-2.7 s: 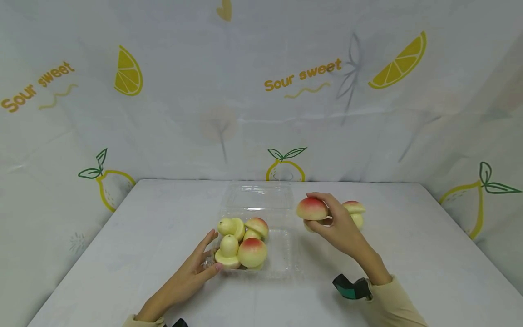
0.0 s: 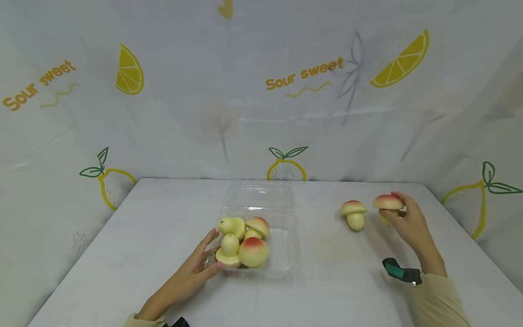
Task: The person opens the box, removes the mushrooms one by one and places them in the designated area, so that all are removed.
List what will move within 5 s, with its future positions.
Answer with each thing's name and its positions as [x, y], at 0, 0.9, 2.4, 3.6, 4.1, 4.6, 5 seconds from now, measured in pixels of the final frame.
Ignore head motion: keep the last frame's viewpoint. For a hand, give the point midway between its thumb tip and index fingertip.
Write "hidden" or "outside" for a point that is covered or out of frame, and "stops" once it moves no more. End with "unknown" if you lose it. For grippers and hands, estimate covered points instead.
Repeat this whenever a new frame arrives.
red-capped toy mushroom: [387, 206] [380, 212] stops
right hand: [394, 201] [389, 208] [386, 198] [338, 201] [323, 208] [307, 217] [288, 231]

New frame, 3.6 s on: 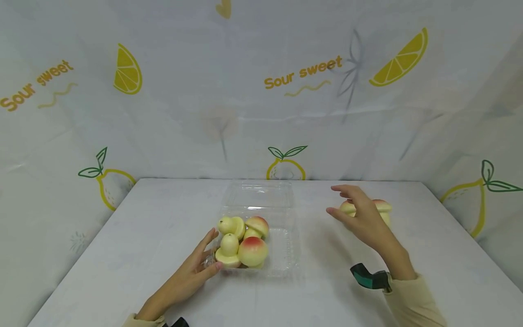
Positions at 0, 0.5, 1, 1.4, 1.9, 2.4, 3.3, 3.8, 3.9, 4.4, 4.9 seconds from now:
right hand: [337, 200] [323, 207] [306, 216] [288, 231] [274, 244] [267, 252] [262, 257] [262, 255] [263, 254] [266, 250] [263, 253]

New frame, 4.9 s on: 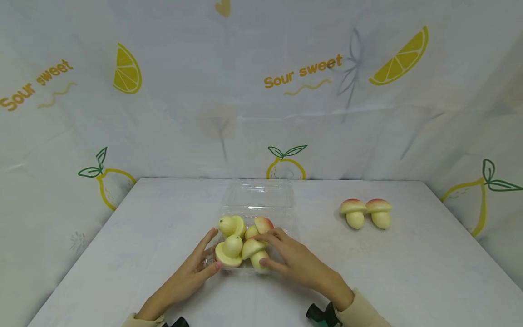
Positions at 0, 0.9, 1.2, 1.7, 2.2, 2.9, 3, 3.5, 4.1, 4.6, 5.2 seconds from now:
red-capped toy mushroom: [256, 253] [258, 255] [262, 257] [262, 258] [265, 253] [268, 251] [269, 248] [280, 237] [303, 219] [324, 210] [348, 201]
right hand: [263, 253] [262, 254] [263, 255] [262, 256] [264, 248] [264, 255] [266, 250] [277, 240] [301, 221] [321, 209] [347, 198]

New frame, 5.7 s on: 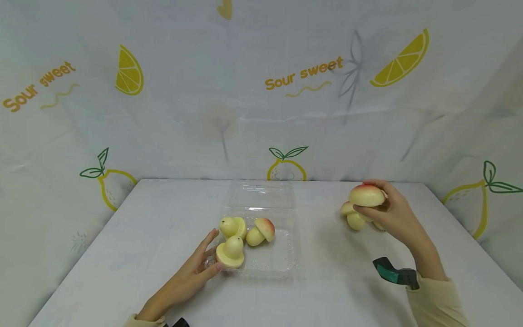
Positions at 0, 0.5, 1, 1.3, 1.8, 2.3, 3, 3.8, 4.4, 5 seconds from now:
red-capped toy mushroom: [367, 199] [383, 196] [401, 194] [407, 195] [416, 202] [415, 206] [410, 216] [404, 216] [402, 212] [400, 212]
right hand: [368, 195] [386, 191] [407, 189] [414, 190] [422, 196] [425, 203] [422, 212] [419, 217] [417, 214] [419, 209]

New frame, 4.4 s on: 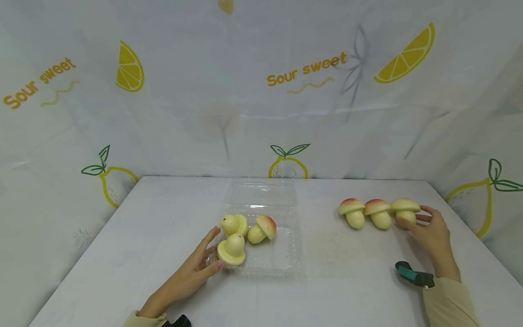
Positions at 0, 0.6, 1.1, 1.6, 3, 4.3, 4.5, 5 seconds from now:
right hand: [420, 212] [422, 207] [420, 201] [405, 194] [349, 197] [294, 224] [288, 228] [280, 234]

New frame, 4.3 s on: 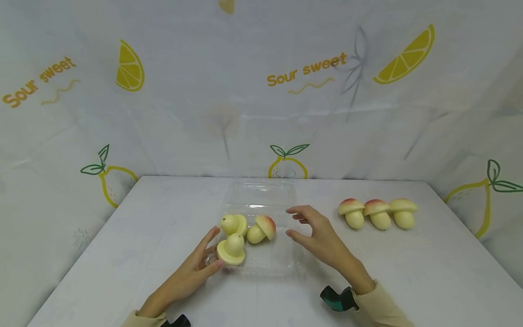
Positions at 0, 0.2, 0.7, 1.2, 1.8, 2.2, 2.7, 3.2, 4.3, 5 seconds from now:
red-capped toy mushroom: [262, 229] [262, 229] [262, 229] [261, 229] [260, 231] [266, 238] [268, 246] [265, 249] [271, 241] [273, 235]
right hand: [294, 224] [288, 228] [280, 233] [269, 233] [270, 231] [275, 233] [275, 241] [265, 248] [267, 240] [269, 235]

